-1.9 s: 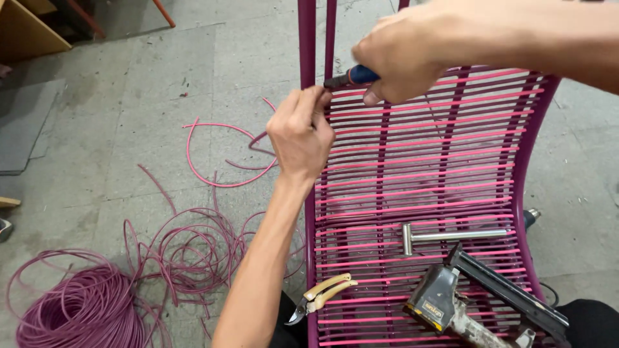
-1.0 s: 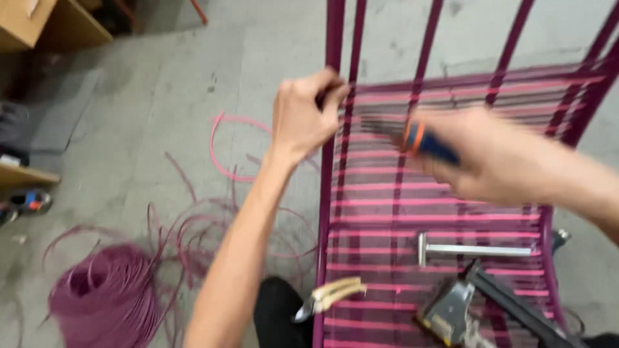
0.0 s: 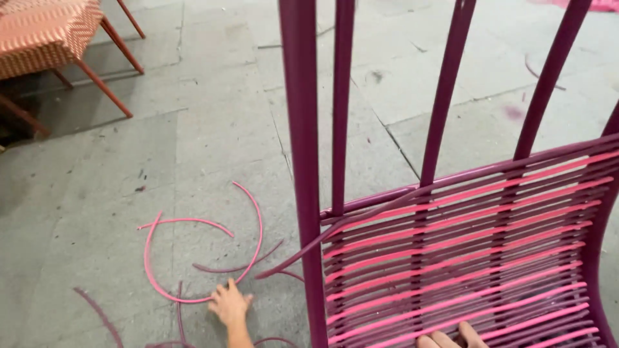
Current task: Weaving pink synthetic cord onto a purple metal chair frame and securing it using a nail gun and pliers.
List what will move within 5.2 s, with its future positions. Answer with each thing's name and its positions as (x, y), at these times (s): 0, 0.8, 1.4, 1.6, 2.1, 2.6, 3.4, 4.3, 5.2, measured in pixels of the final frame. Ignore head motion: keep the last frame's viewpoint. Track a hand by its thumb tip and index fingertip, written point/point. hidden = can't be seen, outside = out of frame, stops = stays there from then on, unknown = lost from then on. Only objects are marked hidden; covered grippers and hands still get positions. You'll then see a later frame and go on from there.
long pink cord: (205, 300) (225, 326) (289, 215) (355, 181) (395, 233) (364, 214) (320, 197) (322, 199) (210, 346)
purple cord strand: (285, 263) (285, 263) (285, 263) (285, 263) (285, 263) (285, 263) hidden hidden (312, 196)
left hand: (255, 298)/(231, 282) outside outside (369, 270)/(379, 256) (450, 308)/(442, 293) (390, 336)/(383, 340) (312, 273)/(307, 277) (309, 266)/(310, 261) (344, 265)/(345, 265)
right hand: (430, 343)/(426, 337) outside (595, 300)/(543, 320) (492, 235)/(486, 250) (490, 268)/(478, 276) (504, 270)/(493, 261) (392, 237)/(411, 228) (392, 230)/(375, 214) (384, 244)/(385, 231)

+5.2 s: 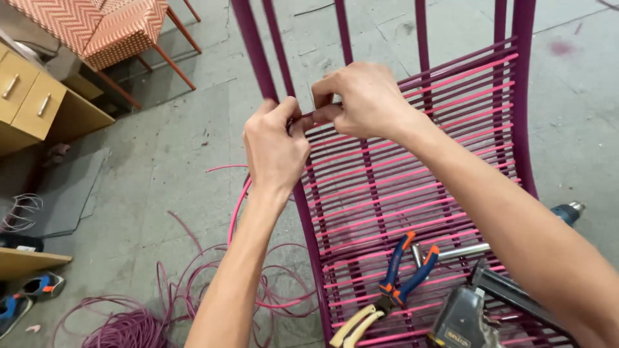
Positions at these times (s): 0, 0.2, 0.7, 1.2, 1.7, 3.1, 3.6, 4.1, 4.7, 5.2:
long pink cord: (240, 203) (301, 132) (303, 118) (299, 121) (261, 237) (269, 236) (254, 250) (255, 247) (253, 242) (239, 233)
grey and black nail gun: (479, 314) (479, 314) (479, 314) (479, 314) (479, 314) (479, 314) (479, 314) (479, 314) (499, 313) (394, 180)
purple cord strand: (306, 118) (289, 131) (263, 141) (239, 151) (215, 160) (213, 160) (206, 163) (207, 162) (210, 160) (204, 157)
left hand: (296, 121)/(294, 117) (287, 135)/(285, 125) (285, 128)/(291, 117) (286, 129)/(291, 120) (288, 140)/(290, 124) (286, 122)/(289, 126) (286, 129)/(287, 131) (292, 123)/(287, 127) (294, 122)/(290, 123) (295, 119)/(285, 128)
right hand: (323, 114)/(324, 107) (325, 116)/(329, 112) (320, 108)/(309, 108) (327, 112)/(311, 112) (317, 115)/(306, 113) (331, 117)/(318, 108) (321, 111)/(309, 113) (505, 306)/(469, 283) (510, 334)/(497, 283) (362, 202)/(363, 191)

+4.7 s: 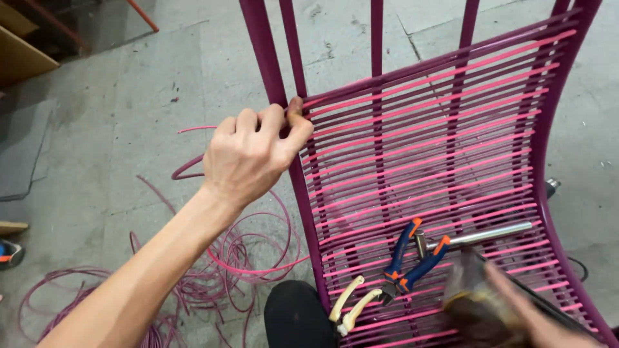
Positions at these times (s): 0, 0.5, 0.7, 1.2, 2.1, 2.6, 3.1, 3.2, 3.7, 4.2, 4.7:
long pink cord: (242, 271) (225, 261) (217, 254) (211, 252) (211, 257) (225, 277) (244, 280) (245, 295) (246, 296) (233, 300) (258, 111)
grey and black nail gun: (488, 304) (392, 182) (379, 180) (385, 175) (369, 174) (447, 258) (524, 306) (514, 306) (509, 331) stops
cream-handled pruning shears: (352, 306) (352, 306) (352, 306) (352, 306) (352, 306) (352, 306) (352, 306) (352, 306) (352, 306) (389, 261) (339, 164)
purple cord strand: (180, 171) (177, 170) (172, 169) (170, 167) (177, 164) (183, 175) (198, 185) (204, 183) (200, 190) (289, 113) (293, 113)
left hand: (289, 115)/(285, 117) (292, 112)/(278, 123) (288, 110)/(275, 125) (289, 110)/(274, 130) (295, 109)/(278, 129) (296, 116)/(282, 129) (287, 127)/(284, 111) (287, 126)/(278, 112) (306, 120)/(275, 109) (262, 137)/(255, 129) (278, 115)/(263, 111)
right hand: (499, 326)/(490, 278) (373, 216)/(374, 202) (375, 214)/(371, 198) (388, 225)/(388, 200) (383, 222)/(386, 207) (472, 286)/(460, 242) (547, 336)/(531, 303) (540, 338)/(524, 304) outside/(382, 325) (377, 272)/(377, 250) (320, 168)/(325, 179)

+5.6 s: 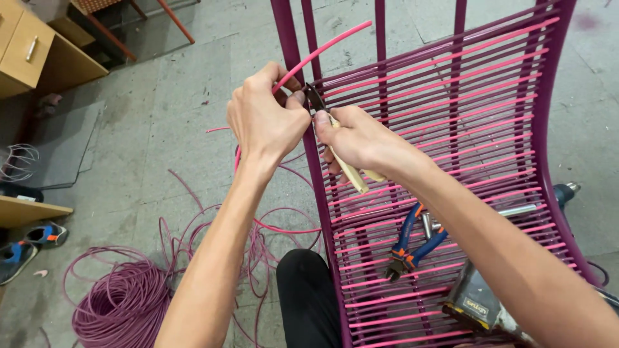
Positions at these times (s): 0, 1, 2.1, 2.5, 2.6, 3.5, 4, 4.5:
long pink cord: (295, 70) (298, 60) (289, 64) (273, 60) (279, 64) (281, 70) (282, 68) (287, 69)
cream-handled pruning shears: (331, 130) (380, 204) (393, 238) stops
left hand: (295, 96)/(291, 90) (305, 64)/(295, 85) (293, 69)/(301, 85) (280, 72)/(292, 88) (284, 71)/(292, 91) (284, 78)/(292, 98) stops
right hand: (315, 114)/(321, 144) (372, 211)/(388, 193) (319, 80)/(316, 67) (306, 74)/(317, 66) (307, 74)/(318, 68) (309, 95)/(315, 76) (309, 94)/(310, 82) (315, 96)/(310, 83)

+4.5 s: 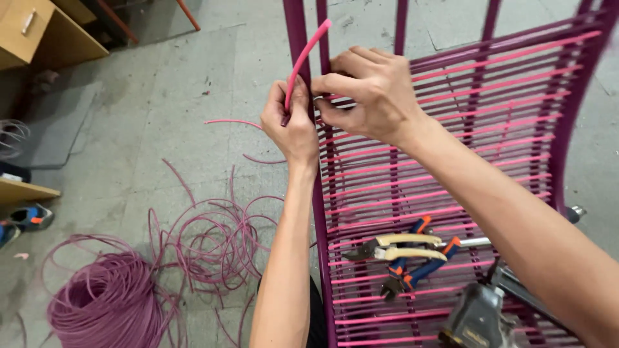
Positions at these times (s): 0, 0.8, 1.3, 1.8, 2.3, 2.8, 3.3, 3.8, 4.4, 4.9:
long pink cord: (295, 71) (456, 70) (385, 171) (414, 168) (386, 144) (534, 112) (398, 185) (391, 194) (395, 188) (387, 198)
cream-handled pruning shears: (392, 248) (392, 248) (392, 248) (392, 248) (392, 248) (392, 248) (392, 248) (392, 248) (372, 263) (512, 182)
left hand: (296, 81)/(301, 105) (415, 113)/(423, 84) (472, 122)/(482, 89) (507, 115)/(536, 80) (505, 91)/(511, 74) (521, 121)/(519, 134) (532, 122)/(519, 122) (520, 135)/(514, 129) (503, 118)/(509, 114) (497, 118)/(495, 127)
right hand: (322, 101)/(318, 88) (542, 25)/(523, 31) (527, 88)/(512, 88) (559, 71)/(542, 71) (533, 88)/(522, 94) (582, 95)/(578, 77) (550, 97)/(568, 98) (541, 109)/(530, 121) (394, 274)/(382, 254) (516, 192)/(493, 189)

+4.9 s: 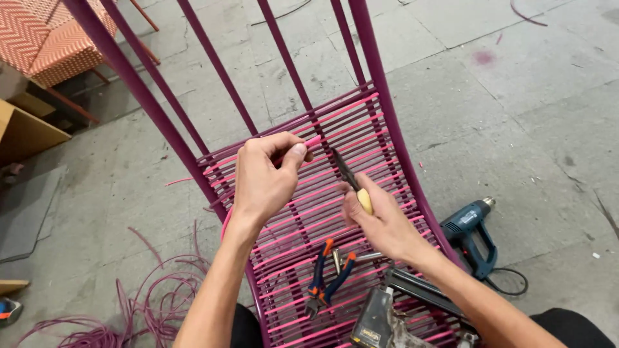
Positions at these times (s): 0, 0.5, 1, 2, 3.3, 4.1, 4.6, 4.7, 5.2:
long pink cord: (227, 222) (232, 222) (235, 223) (338, 169) (251, 205) (254, 204) (260, 204) (259, 206) (236, 194)
cream-handled pruning shears: (356, 186) (354, 181) (355, 182) (360, 266) (360, 266) hidden hidden hidden hidden
left hand: (301, 146)/(306, 151) (309, 154)/(319, 146) (314, 153)/(323, 146) (330, 174)/(336, 173) (333, 145)/(333, 141) (340, 155)/(345, 155) (344, 149)/(350, 153) (345, 147)/(350, 150) (338, 174)/(347, 163)
right hand: (343, 195)/(341, 194) (338, 187)/(337, 173) (341, 187)/(348, 196) (346, 153)/(338, 167) (348, 126)/(348, 134) (360, 148)/(370, 151) (368, 150)/(365, 154) (365, 146)/(360, 147) (380, 161)/(373, 153)

